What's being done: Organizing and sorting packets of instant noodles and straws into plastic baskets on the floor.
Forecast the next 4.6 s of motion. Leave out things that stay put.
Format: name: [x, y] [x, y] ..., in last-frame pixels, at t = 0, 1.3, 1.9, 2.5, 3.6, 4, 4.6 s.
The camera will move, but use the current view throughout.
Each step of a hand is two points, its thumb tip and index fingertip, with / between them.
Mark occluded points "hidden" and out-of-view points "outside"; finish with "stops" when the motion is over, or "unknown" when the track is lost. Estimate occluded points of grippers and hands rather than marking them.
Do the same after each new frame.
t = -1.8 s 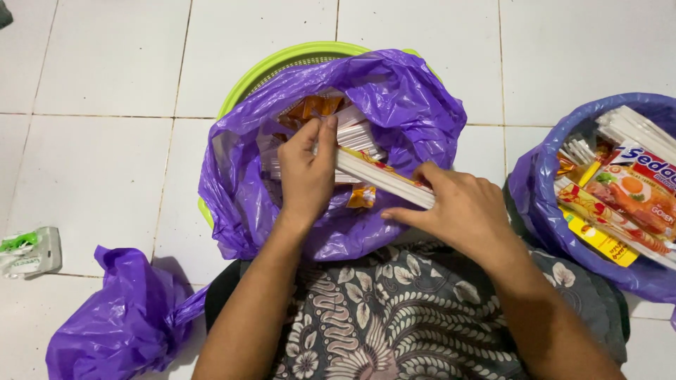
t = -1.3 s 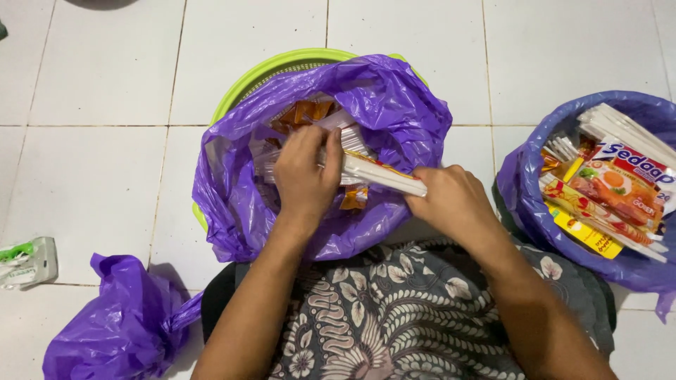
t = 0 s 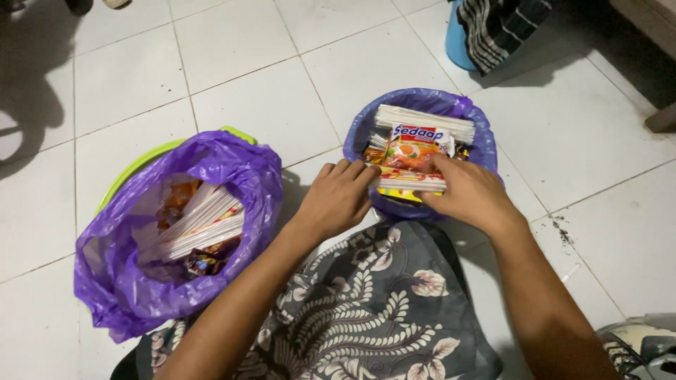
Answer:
pack of white straws with red and yellow label: [407, 180] [407, 176] [434, 168] stops
pack of white straws with red and yellow label: [201, 236] [201, 236] [201, 236] [228, 220] [215, 216] [243, 205] [270, 179]
left hand: [371, 201]/[374, 172] [373, 178]/[375, 153] [229, 214]/[207, 182] [173, 234]/[143, 201] [139, 220]/[114, 200] [182, 227]/[178, 208] [234, 188]/[239, 185]
right hand: [425, 195]/[430, 168] [424, 169]/[440, 142] [283, 203]/[286, 157] [209, 241]/[175, 191] [201, 215]/[193, 192] [226, 217]/[217, 199] [240, 185]/[246, 178]

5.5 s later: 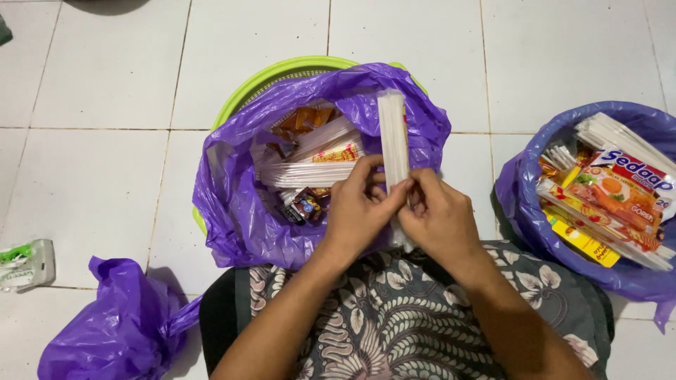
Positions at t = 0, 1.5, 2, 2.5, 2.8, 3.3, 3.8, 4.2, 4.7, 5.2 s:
pack of white straws with red and yellow label: [397, 169] [394, 205] [394, 195] [394, 209] [395, 203] [374, 194] [427, 224] [433, 207] [410, 205] [404, 209]
left hand: [405, 183]/[389, 162] [383, 184]/[362, 199] [381, 170]/[363, 188] [409, 187]/[393, 206] [410, 185]/[393, 202] [351, 151]/[344, 165] [398, 180]/[383, 199] [410, 191]/[388, 182] [397, 180]/[395, 180] [392, 180]/[394, 182]
right hand: [401, 198]/[411, 181] [427, 170]/[438, 198] [429, 167]/[435, 189] [411, 183]/[418, 201] [413, 185]/[418, 197] [410, 187]/[422, 200] [408, 191]/[408, 204] [430, 172]/[427, 191] [401, 194]/[417, 200] [396, 198]/[407, 201]

